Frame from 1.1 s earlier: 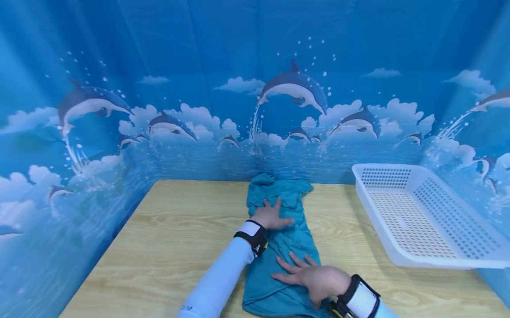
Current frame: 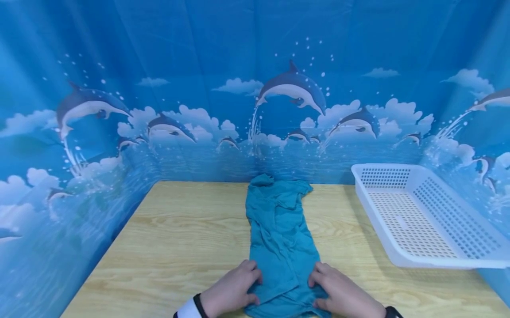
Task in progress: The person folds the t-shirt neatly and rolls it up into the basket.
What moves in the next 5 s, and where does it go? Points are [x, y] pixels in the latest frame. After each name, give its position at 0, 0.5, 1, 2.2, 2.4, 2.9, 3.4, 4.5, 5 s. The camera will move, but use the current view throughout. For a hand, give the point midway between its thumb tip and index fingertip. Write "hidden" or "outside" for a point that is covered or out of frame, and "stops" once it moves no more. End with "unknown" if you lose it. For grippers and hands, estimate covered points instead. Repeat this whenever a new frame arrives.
teal t-shirt: [283, 248] [281, 247] [279, 230] [277, 229] [278, 228] [282, 231] [282, 231] [280, 225] [282, 227]
left hand: [260, 297] [256, 286] [256, 252] [258, 252] [261, 250] [283, 274] [278, 265] [276, 248] [286, 253]
right hand: [310, 300] [312, 294] [308, 257] [290, 266] [288, 266] [294, 267] [296, 258] [287, 259] [289, 256]

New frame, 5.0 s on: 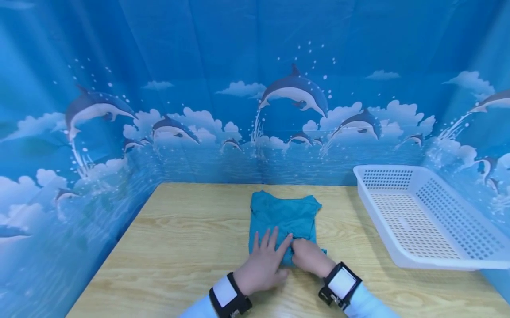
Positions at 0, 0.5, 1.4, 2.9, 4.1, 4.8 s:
teal t-shirt: [284, 227] [286, 237] [286, 233] [290, 240] [281, 247] [284, 248]
left hand: [289, 253] [284, 262] [277, 252] [288, 250] [281, 240] [280, 238]

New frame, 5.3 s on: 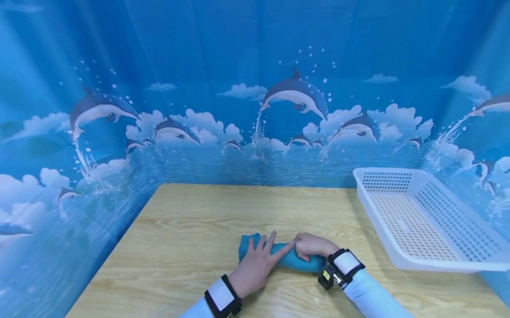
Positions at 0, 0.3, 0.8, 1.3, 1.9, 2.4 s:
left hand: [281, 256] [276, 255] [274, 252] [272, 249] [269, 239] [242, 247]

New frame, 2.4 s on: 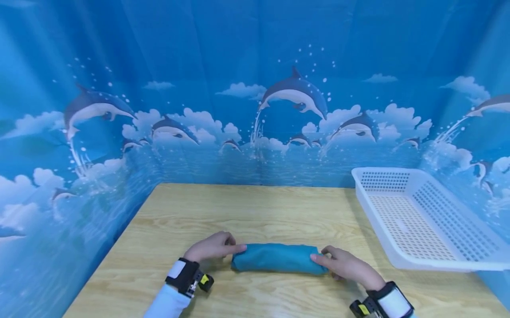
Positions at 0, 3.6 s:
teal t-shirt: [279, 258] [431, 249]
left hand: [241, 248] [411, 251]

